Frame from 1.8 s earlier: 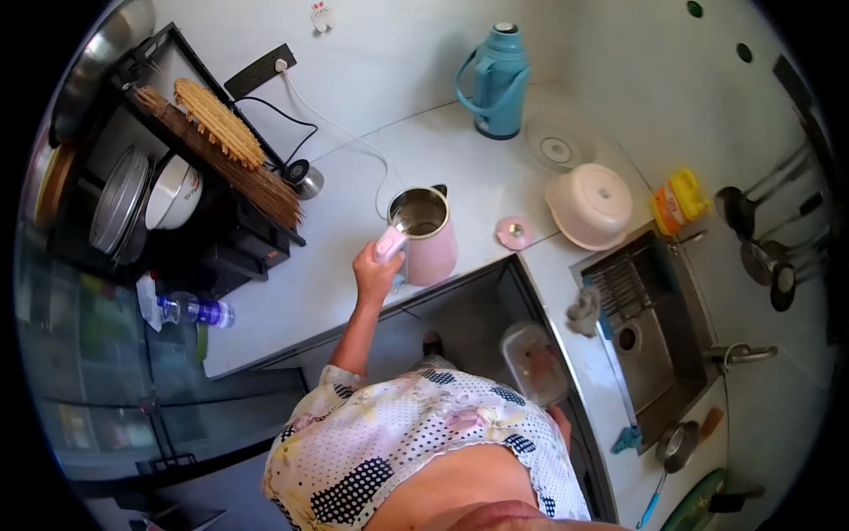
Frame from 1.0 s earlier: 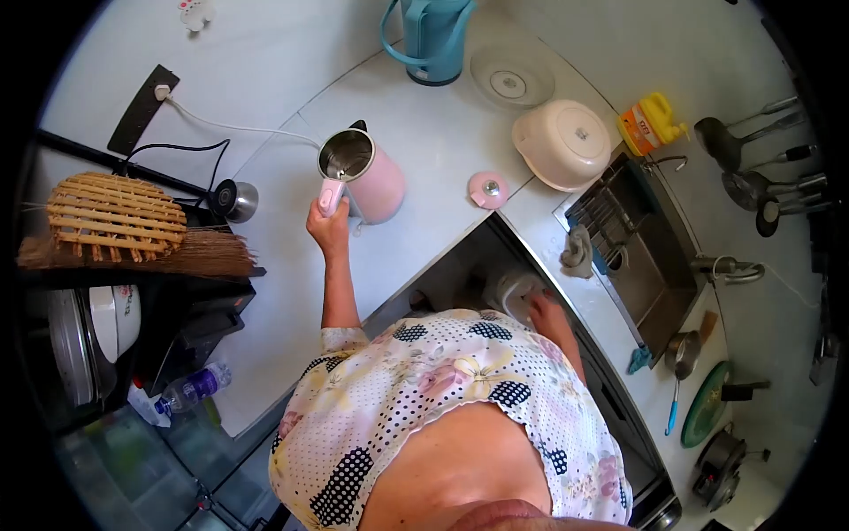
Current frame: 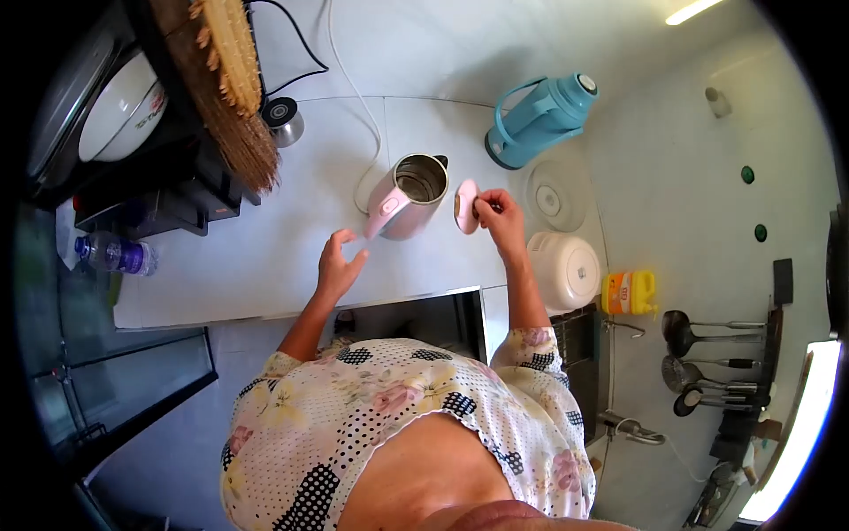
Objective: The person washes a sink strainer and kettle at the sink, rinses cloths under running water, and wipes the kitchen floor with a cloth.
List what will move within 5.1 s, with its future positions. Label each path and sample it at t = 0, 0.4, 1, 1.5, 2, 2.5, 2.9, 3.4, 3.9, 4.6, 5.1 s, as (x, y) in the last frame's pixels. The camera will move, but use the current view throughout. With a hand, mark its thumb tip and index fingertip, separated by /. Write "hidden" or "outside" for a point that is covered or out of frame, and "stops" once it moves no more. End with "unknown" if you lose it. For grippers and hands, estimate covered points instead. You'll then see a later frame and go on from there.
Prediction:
pink kettle lid: (466, 206) (428, 177) (419, 179) (417, 180) (423, 181) stops
left hand: (364, 252)/(349, 234) (321, 282)/(314, 269) (295, 282)/(290, 275) (293, 278)/(290, 271) (352, 258)/(348, 253) (370, 241)/(368, 242) (367, 241)/(363, 244) (332, 262)/(332, 268) (337, 276)/(338, 280) (431, 343)/(449, 358) (540, 440)/(548, 455)
right hand: (480, 203)/(480, 200) (434, 168)/(432, 159) (419, 171)/(411, 165) (418, 175)/(411, 167) (432, 182)/(442, 166) (445, 339)/(447, 331) (402, 286)/(405, 279) (366, 228)/(378, 226) (380, 247)/(389, 240) (451, 397)/(453, 388) (507, 473)/(507, 467)

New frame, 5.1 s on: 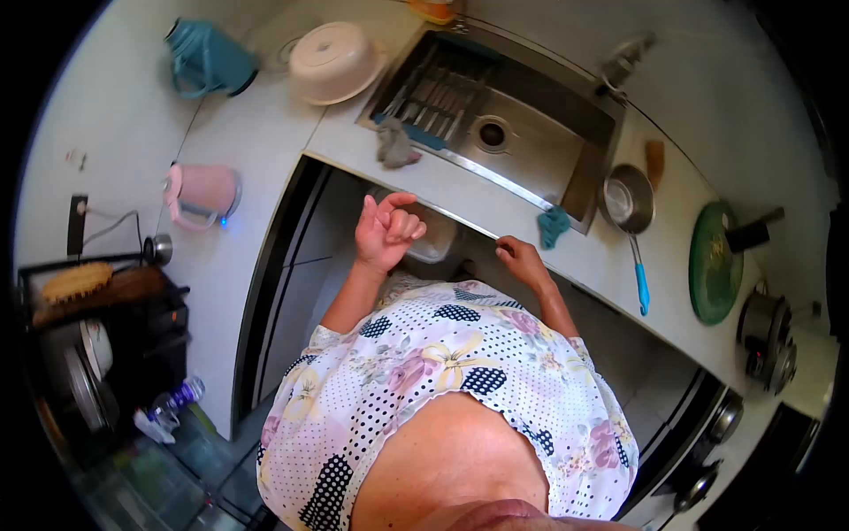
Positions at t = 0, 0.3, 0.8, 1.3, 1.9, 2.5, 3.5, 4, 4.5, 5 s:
teal cloth: (552, 226) (552, 226) (549, 214) (510, 166) (548, 203) (607, 130) (582, 136) (550, 107) (559, 107) (570, 118)
gray and pink cloth: (394, 143) (394, 143) (394, 143) (394, 143) (394, 143) (414, 144) (569, 114) (531, 124) (558, 141) (559, 131)
left hand: (366, 196)/(411, 196) (465, 191)/(480, 187) (419, 180)/(427, 170) (441, 164)/(444, 159) (470, 141)/(467, 148) (418, 140)/(415, 145) (575, 104)/(571, 101) (535, 105)/(531, 108) (572, 113)/(563, 115) (569, 102)/(564, 113)
right hand: (500, 252)/(500, 244) (529, 259)/(530, 252) (542, 220)/(556, 211) (526, 164)/(522, 159) (555, 203)/(556, 194) (625, 110)/(619, 115) (594, 117)/(586, 117) (557, 91)/(553, 89) (567, 104)/(567, 100) (580, 116)/(574, 117)

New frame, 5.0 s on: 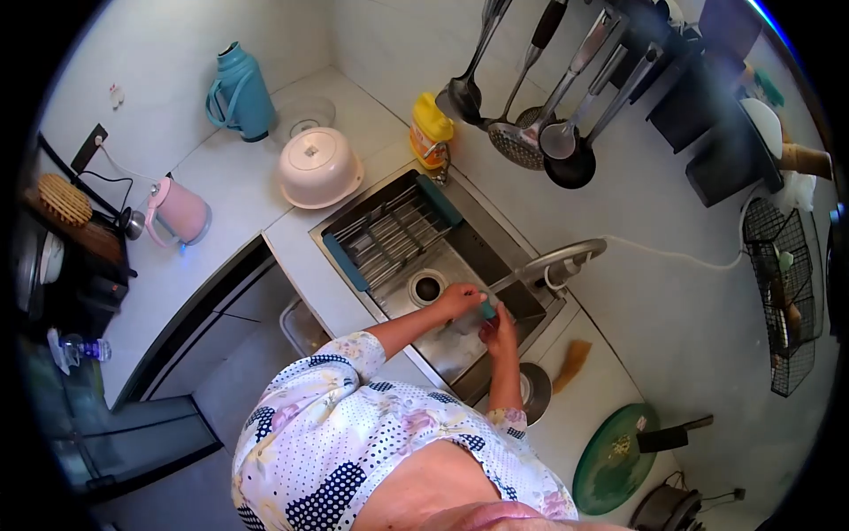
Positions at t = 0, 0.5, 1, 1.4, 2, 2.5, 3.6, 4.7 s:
teal cloth: (487, 308) (493, 301) (488, 301) (489, 305) (476, 292) (475, 297) (508, 305) (494, 318)
gray and pink cloth: (464, 320) (456, 322) (455, 314) (444, 313) (457, 325) (468, 325) (475, 279) (494, 288)
left hand: (484, 296)/(476, 305) (475, 305)/(469, 308) (473, 291)/(468, 296) (462, 290)/(460, 294) (470, 294)/(472, 291) (477, 276)/(482, 283) (460, 261)/(464, 254) (490, 268)/(496, 257)
right hand: (497, 308)/(493, 307) (508, 293)/(509, 287) (508, 293)/(509, 288) (503, 296)/(505, 284) (484, 324)/(477, 311) (498, 281)/(491, 279) (504, 301)/(504, 307) (501, 302)/(497, 297)

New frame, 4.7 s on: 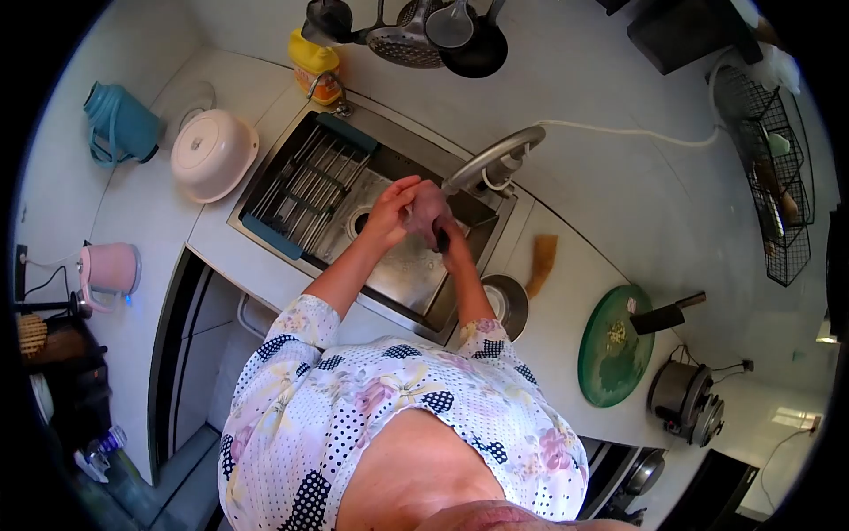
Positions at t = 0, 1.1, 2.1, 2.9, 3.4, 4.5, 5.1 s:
teal cloth: (442, 240) (416, 266) hidden (429, 231) (429, 228) (485, 212) (403, 264)
gray and pink cloth: (428, 211) (415, 245) (418, 234) (389, 230) (401, 225) (364, 283) (316, 276)
left hand: (414, 192)/(418, 177) (413, 222)/(407, 219) (405, 218)/(408, 232) (375, 206)/(384, 201) (399, 202)/(407, 205) (380, 265)/(381, 252) (309, 278)/(314, 264)
right hand: (443, 221)/(438, 216) (436, 232)/(423, 234) (445, 220)/(438, 225) (438, 217)/(434, 216) (431, 218)/(437, 210) (500, 199)/(492, 195) (417, 259)/(408, 240)

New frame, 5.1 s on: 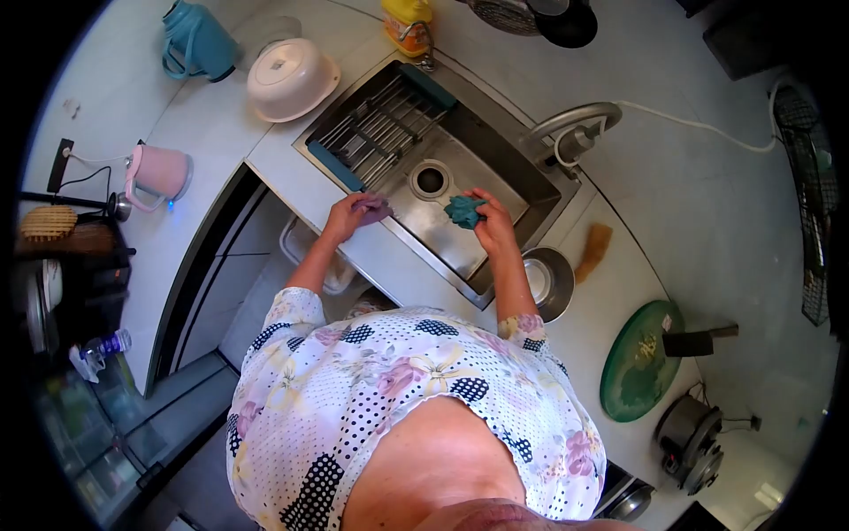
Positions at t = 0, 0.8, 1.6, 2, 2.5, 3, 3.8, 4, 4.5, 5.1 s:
teal cloth: (464, 211) (455, 208) (480, 230) (468, 287) (478, 298) stops
gray and pink cloth: (373, 208) (456, 179) (432, 185) (428, 207) (460, 220) (470, 218) (487, 214) (475, 204) (467, 196) (468, 206)
left hand: (365, 208)/(373, 196) (444, 180)/(453, 172) (443, 188)/(445, 188) (438, 222)/(433, 219) (462, 236)/(464, 233) (455, 211)/(458, 204) (465, 208)/(495, 202) (462, 208)/(493, 177) (461, 174)/(477, 188) (468, 218)/(486, 182)
right hand: (478, 210)/(473, 190) (458, 196)/(461, 181) (491, 218)/(491, 206) (472, 301)/(469, 291) (474, 224)/(469, 204) (458, 213)/(460, 204) (486, 228)/(486, 224) (484, 228)/(481, 225) (475, 229)/(486, 229) (469, 233)/(478, 231)

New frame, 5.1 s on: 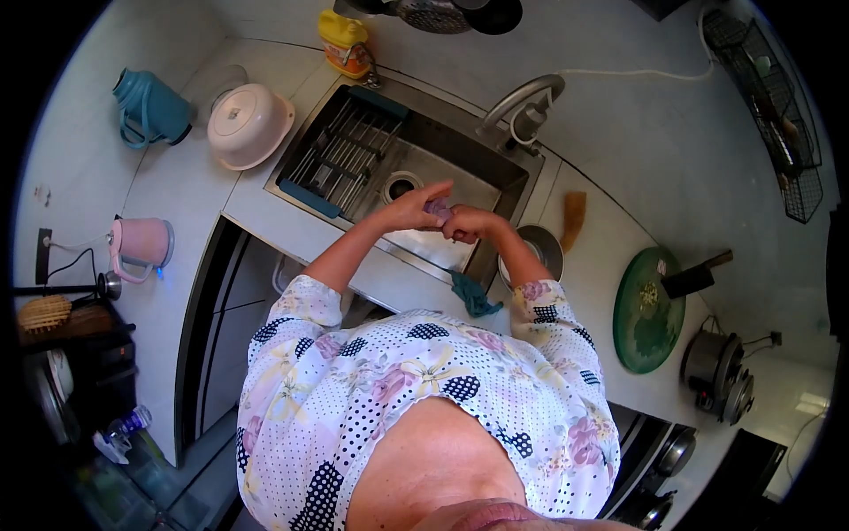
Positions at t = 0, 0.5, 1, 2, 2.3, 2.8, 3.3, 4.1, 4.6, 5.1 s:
gray and pink cloth: (439, 210) (431, 188) hidden hidden hidden hidden (386, 187) (297, 234) (302, 193) (425, 246)
left hand: (441, 221)/(450, 183) (440, 207)/(436, 207) (440, 194)/(437, 190) (464, 222)/(459, 218) (448, 208)/(449, 200) (448, 203)/(445, 193) (393, 196)/(380, 181) (297, 236)/(305, 233) (314, 210)/(313, 203) (419, 260)/(429, 255)
right hand: (446, 235)/(454, 231) (440, 212)/(433, 189) (442, 196)/(447, 189) (460, 202)/(454, 183) (444, 205)/(446, 203) (435, 217)/(447, 219) (472, 203)/(474, 199) (464, 295)/(463, 291) (486, 283)/(484, 278) (468, 277)/(471, 263)

